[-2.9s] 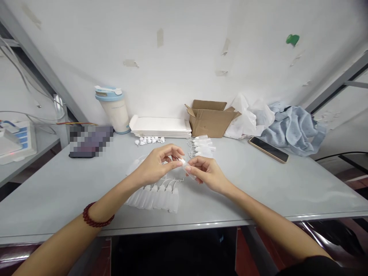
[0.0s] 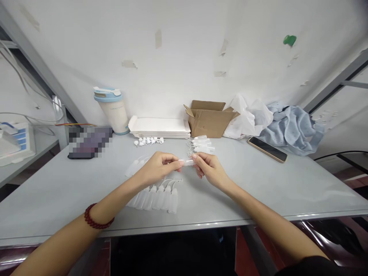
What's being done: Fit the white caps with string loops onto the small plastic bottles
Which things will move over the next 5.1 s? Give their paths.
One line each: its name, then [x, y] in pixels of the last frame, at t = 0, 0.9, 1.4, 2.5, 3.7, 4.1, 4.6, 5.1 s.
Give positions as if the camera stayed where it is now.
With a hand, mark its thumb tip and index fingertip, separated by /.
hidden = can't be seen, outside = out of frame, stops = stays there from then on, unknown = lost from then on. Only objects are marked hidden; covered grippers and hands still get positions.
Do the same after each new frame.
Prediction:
small translucent plastic bottle: [189, 163] [189, 164] [190, 166] [200, 166] hidden [202, 167] [202, 167] hidden
small translucent plastic bottle: [173, 202] [173, 202] [173, 202] [173, 202] [173, 202] [172, 200] [179, 197] [189, 178]
white cap with string loop: [182, 163] [183, 164] [184, 166] [192, 163] stops
white cap with string loop: hidden hidden hidden hidden [148, 145] [160, 146] [165, 150] [175, 158]
left hand: [185, 162]/[180, 173] [184, 164]/[178, 176] [186, 167]/[178, 177] [140, 145]/[144, 144] [148, 147]/[153, 145] [161, 148]/[164, 144] [168, 152]/[166, 148] [178, 162]/[175, 156]
right hand: [193, 154]/[198, 169] [189, 164]/[186, 170] [189, 162]/[201, 172] [198, 154]/[197, 151] [191, 167]/[194, 173] [175, 202]/[188, 205] [175, 197]/[189, 202] [183, 178]/[194, 185]

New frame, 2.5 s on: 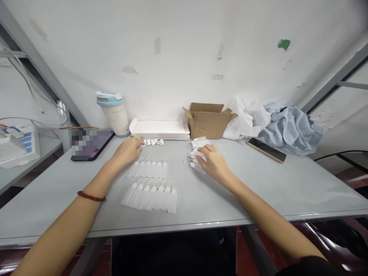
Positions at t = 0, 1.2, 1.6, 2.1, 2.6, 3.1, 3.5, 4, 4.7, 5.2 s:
small translucent plastic bottle: [173, 202] [173, 202] [172, 201] [178, 197] [188, 178] [184, 176] [184, 175] [186, 169] [187, 164] [187, 165]
white cap with string loop: hidden [149, 147] [161, 147] [165, 152] [175, 159] [181, 165] stops
left hand: [141, 147]/[145, 146] [149, 149]/[153, 147] [161, 150]/[164, 146] [168, 153]/[166, 150] [178, 163]/[175, 157] [183, 169]/[182, 164] [182, 168]/[180, 166] [182, 165]/[181, 166] [184, 165]/[187, 165] [183, 160]/[179, 173]
right hand: [198, 155]/[197, 153] [191, 168]/[194, 174] [175, 203]/[188, 206] [175, 198]/[189, 203] [183, 179]/[193, 185] [182, 178]/[192, 184] [182, 178]/[190, 183] [184, 171]/[185, 168] [188, 164]/[185, 169] [187, 167]/[184, 164]

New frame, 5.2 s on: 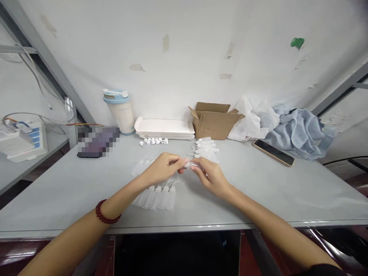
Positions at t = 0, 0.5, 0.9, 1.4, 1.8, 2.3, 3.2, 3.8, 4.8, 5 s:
small translucent plastic bottle: [193, 166] [194, 163] [194, 164] [196, 166] [195, 164] [196, 163] [197, 166] [196, 162] [203, 154] [212, 141]
white cap with string loop: [187, 165] [187, 161] [187, 163] [191, 166] [187, 163] [188, 162] [190, 165] [188, 162] [196, 152] [205, 138]
left hand: [189, 160]/[183, 173] [190, 163]/[191, 164] [189, 162]/[187, 171] [192, 170]/[191, 171] [190, 159]/[186, 175] [189, 164]/[189, 171] [191, 163]/[188, 175] [190, 158]/[186, 175] [173, 147]/[174, 152] [145, 139]/[146, 138]
right hand: [192, 167]/[189, 164] [192, 167]/[190, 162] [193, 168]/[189, 162] [196, 157]/[198, 172] [193, 168]/[189, 161] [194, 166]/[190, 164] [195, 167]/[189, 165] [196, 166]/[192, 162] [202, 153]/[197, 155] [216, 142]/[209, 138]

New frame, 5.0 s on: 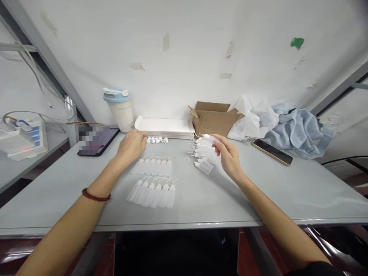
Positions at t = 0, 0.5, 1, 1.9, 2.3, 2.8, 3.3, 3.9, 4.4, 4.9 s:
small translucent plastic bottle: [171, 198] [171, 198] [171, 198] [169, 199] [173, 196] [187, 176] [192, 167] [192, 167] [193, 167] [199, 171]
white cap with string loop: hidden [146, 144] [148, 147] [153, 149] [168, 149] [176, 149] [182, 156] [186, 161] [189, 160] [194, 166]
left hand: [145, 138]/[147, 137] [143, 147]/[148, 144] [144, 150]/[151, 148] [149, 150]/[154, 149] [169, 152]/[168, 149] [181, 153]/[177, 152] [186, 158]/[185, 158] [188, 164]/[188, 164] [190, 164]/[190, 164] [195, 170]/[199, 166]
right hand: [216, 141]/[209, 137] [214, 140]/[217, 138] [215, 140]/[215, 135] [179, 194]/[171, 190] [177, 202]/[170, 199] [185, 180]/[183, 175] [192, 170]/[192, 171] [193, 172]/[192, 173] [193, 171]/[195, 172] [199, 177]/[203, 181]

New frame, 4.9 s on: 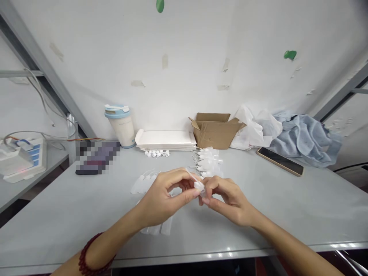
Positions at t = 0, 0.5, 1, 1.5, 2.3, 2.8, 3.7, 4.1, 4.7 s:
small translucent plastic bottle: [204, 194] [199, 188] [199, 201] [197, 201] [192, 206] [193, 204] [193, 197] [195, 191] [194, 187]
white cap with string loop: [198, 186] [195, 182] [191, 195] [191, 193] [189, 197] [190, 196] [188, 190] [191, 187] [189, 185]
left hand: [199, 191]/[203, 186] [198, 183]/[199, 185] [196, 195]/[193, 201] [193, 192]/[189, 200] [190, 198]/[183, 209] [192, 195]/[187, 208] [192, 192]/[194, 195] [192, 186]/[190, 193] [193, 185]/[189, 191]
right hand: [204, 198]/[209, 203] [198, 193]/[203, 194] [195, 203]/[204, 197] [193, 200]/[203, 195] [193, 205]/[202, 199] [193, 203]/[203, 196] [193, 194]/[203, 191] [195, 189]/[205, 188] [194, 190]/[198, 183]

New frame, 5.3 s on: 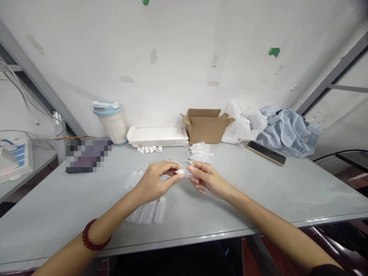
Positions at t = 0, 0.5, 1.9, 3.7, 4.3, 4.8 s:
small translucent plastic bottle: [189, 173] [191, 172] [189, 176] [206, 148] [205, 147] hidden
white cap with string loop: [180, 172] [182, 172] [183, 175] [199, 145] [198, 144] hidden
left hand: [184, 175]/[183, 175] [182, 171]/[177, 187] [185, 177]/[178, 192] unknown
right hand: [189, 167]/[191, 175] [188, 174]/[186, 170] [191, 178]/[185, 179] [206, 146]/[204, 144] [206, 146]/[204, 146] [197, 164]/[192, 164]

